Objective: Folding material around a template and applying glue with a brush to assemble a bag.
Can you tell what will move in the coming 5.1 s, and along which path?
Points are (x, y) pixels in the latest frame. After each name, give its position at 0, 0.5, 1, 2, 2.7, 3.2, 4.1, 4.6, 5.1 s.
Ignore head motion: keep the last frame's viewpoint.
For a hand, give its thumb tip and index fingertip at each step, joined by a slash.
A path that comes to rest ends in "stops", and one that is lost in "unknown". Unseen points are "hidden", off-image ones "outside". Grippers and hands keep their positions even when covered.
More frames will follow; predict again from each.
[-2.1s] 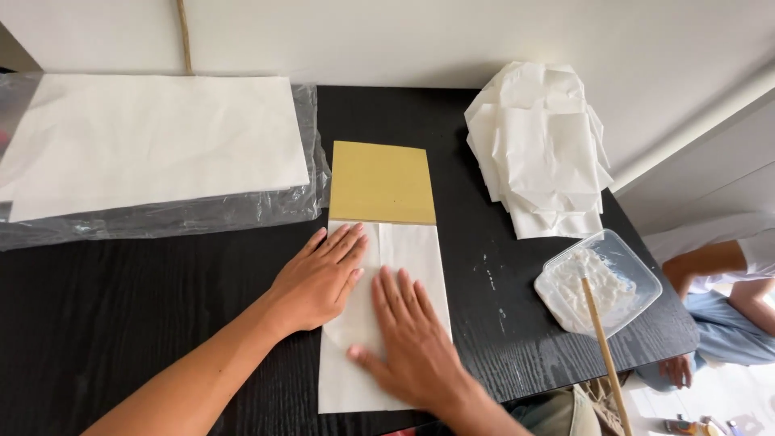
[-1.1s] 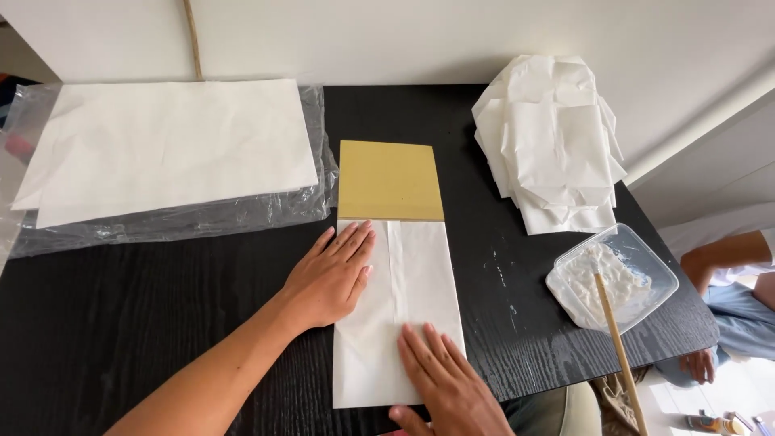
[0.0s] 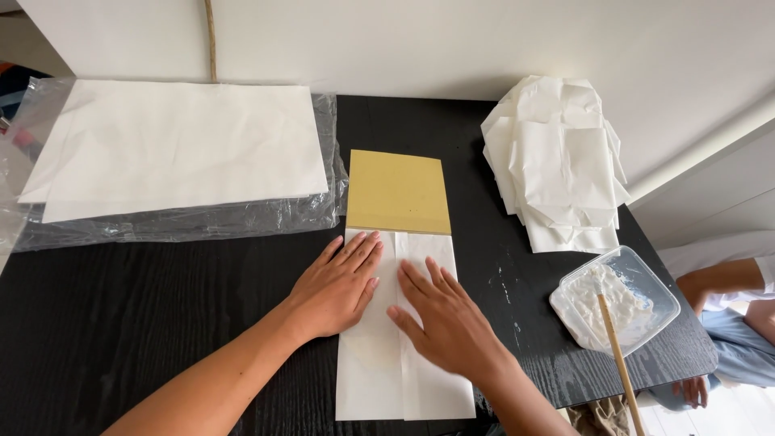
white paper bag: (401, 321) (401, 321) (401, 321) (404, 318) (405, 318) (405, 306) (400, 292) (401, 289) (400, 299)
left hand: (374, 282)/(374, 246) (373, 282)/(377, 246) (374, 281)/(375, 242) (397, 418)/(384, 347) (379, 385)/(384, 347) (379, 355)/(384, 304) (380, 291)/(374, 258) (376, 288)/(367, 286) (391, 285)/(377, 277)
right hand: (390, 312)/(402, 275) (388, 301)/(400, 260) (411, 429)/(409, 396) (417, 424)/(431, 343) (441, 385)/(427, 335) (436, 329)/(437, 285) (431, 313)/(429, 297) (433, 302)/(433, 308) (424, 300)/(428, 306)

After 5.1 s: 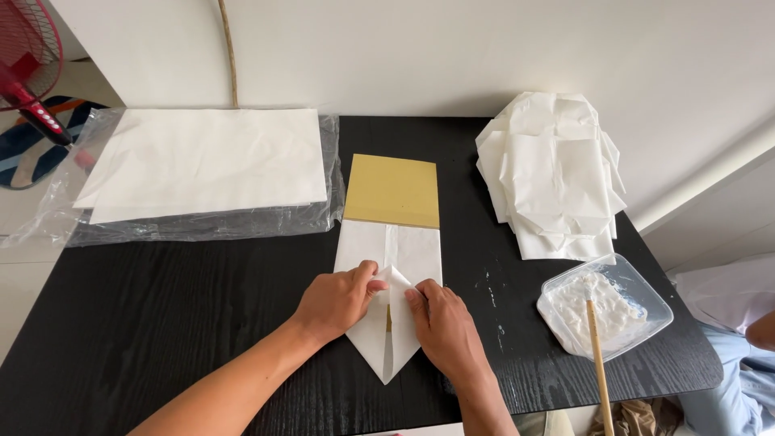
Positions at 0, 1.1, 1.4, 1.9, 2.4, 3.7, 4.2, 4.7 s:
white paper bag: (389, 294) (391, 295) (393, 298) (394, 304) (399, 295) (402, 287) stops
wooden glue brush: (598, 361) (598, 361) (598, 361) (598, 361) (598, 361) (700, 385) (705, 362) (650, 377)
left hand: (381, 281)/(368, 272) (387, 349)/(378, 292) (380, 358)/(378, 299) (395, 366)/(379, 301) (413, 343)/(383, 271) (401, 272)/(394, 275) (403, 274)/(398, 270) (399, 292)/(392, 263)
right hand: (411, 295)/(417, 303) (407, 312)/(413, 281) (392, 350)/(408, 312) (393, 408)/(407, 363) (566, 405)/(633, 392) (708, 383)/(725, 390) outside (658, 398)/(669, 393)

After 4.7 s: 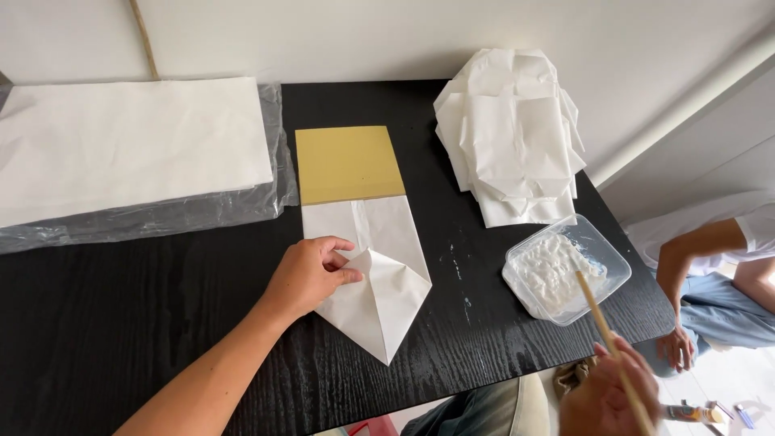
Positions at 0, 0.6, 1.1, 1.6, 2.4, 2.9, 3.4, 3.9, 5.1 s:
wooden glue brush: (608, 339) (562, 327) (562, 327) (562, 327) (562, 327) (562, 327) (562, 327) (613, 337) (523, 328)
left hand: (360, 279)/(351, 249) (348, 275)/(348, 248) (330, 287)/(333, 257) (341, 279)/(345, 257) (345, 275)/(355, 271) (346, 274)/(355, 272) (350, 277)/(351, 257) (342, 274)/(337, 262) (333, 271)/(342, 255)
right hand: (616, 358)/(625, 353) (536, 342)/(598, 331) (415, 329)/(419, 315) (391, 276)/(390, 269) (366, 279)/(355, 264) (368, 276)/(355, 272) (456, 381)/(475, 388) (616, 353)/(626, 347) (594, 368)/(580, 359)

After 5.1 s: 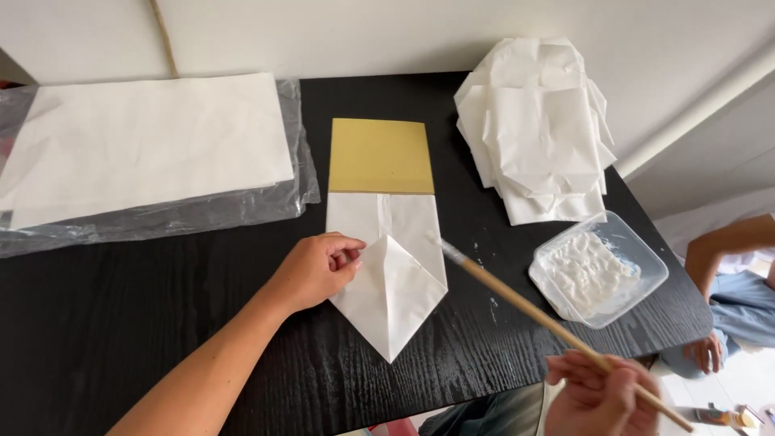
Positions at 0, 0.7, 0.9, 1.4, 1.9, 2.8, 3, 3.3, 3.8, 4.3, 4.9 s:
wooden glue brush: (555, 328) (484, 332) (478, 329) (475, 327) (477, 328) (480, 335) (487, 333) (481, 321) (487, 320) (523, 313) (515, 295)
left hand: (354, 270)/(363, 252) (349, 285)/(363, 247) (351, 286)/(363, 250) (354, 282)/(362, 244) (355, 282)/(362, 241) (356, 281)/(363, 240) (355, 282)/(363, 241) (355, 282)/(364, 244) (356, 281)/(364, 244) (368, 276)/(362, 247) (380, 274)/(360, 255)
right hand: (633, 372)/(617, 361) (546, 364)/(542, 356) (538, 359)/(533, 351) (534, 356)/(529, 347) (534, 359)/(531, 350) (534, 363)/(527, 354) (550, 369)/(547, 359) (539, 343)/(532, 339) (542, 338)/(539, 335) (593, 334)/(584, 331) (576, 307)/(569, 308)

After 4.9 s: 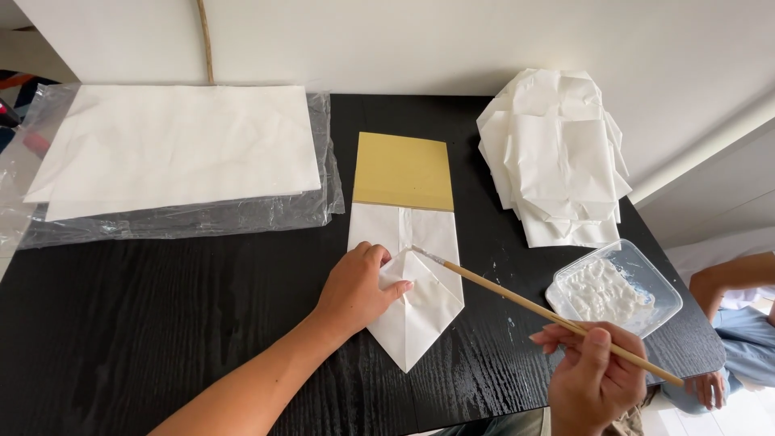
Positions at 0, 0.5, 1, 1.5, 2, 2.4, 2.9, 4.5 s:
wooden glue brush: (541, 311) (535, 313) (511, 313) (544, 318) (538, 317) (542, 317) (603, 360) (610, 353)
right hand: (601, 327)/(593, 327) (599, 331)/(592, 329) (570, 326)/(560, 327) (614, 333)/(597, 333) (603, 330)/(587, 331) (603, 329)/(589, 330) (686, 386)/(663, 386) (453, 387)/(459, 362)

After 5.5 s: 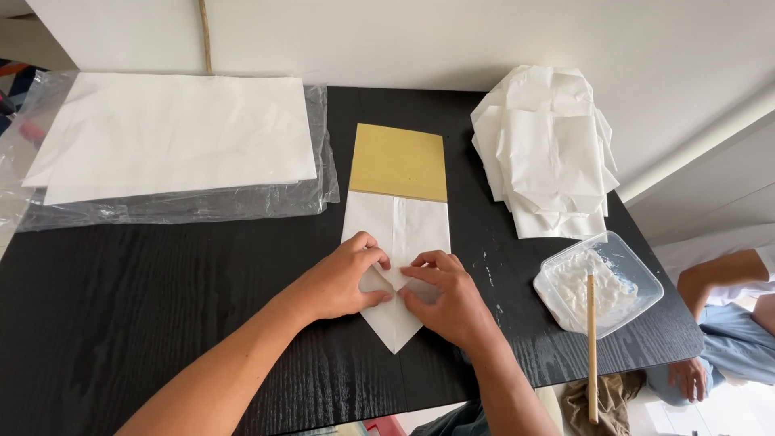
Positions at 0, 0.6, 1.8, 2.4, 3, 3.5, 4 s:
left hand: (389, 299)/(383, 272) (391, 280)/(385, 274) (391, 320)/(391, 276) (377, 289)/(390, 268) (371, 339)/(374, 320) (376, 335)/(386, 314) (377, 350)/(387, 343)
right hand: (404, 296)/(404, 275) (400, 288)/(401, 279) (382, 338)/(401, 281) (383, 372)/(388, 338) (392, 345)/(397, 338) (410, 338)/(400, 319) (417, 354)/(408, 335)

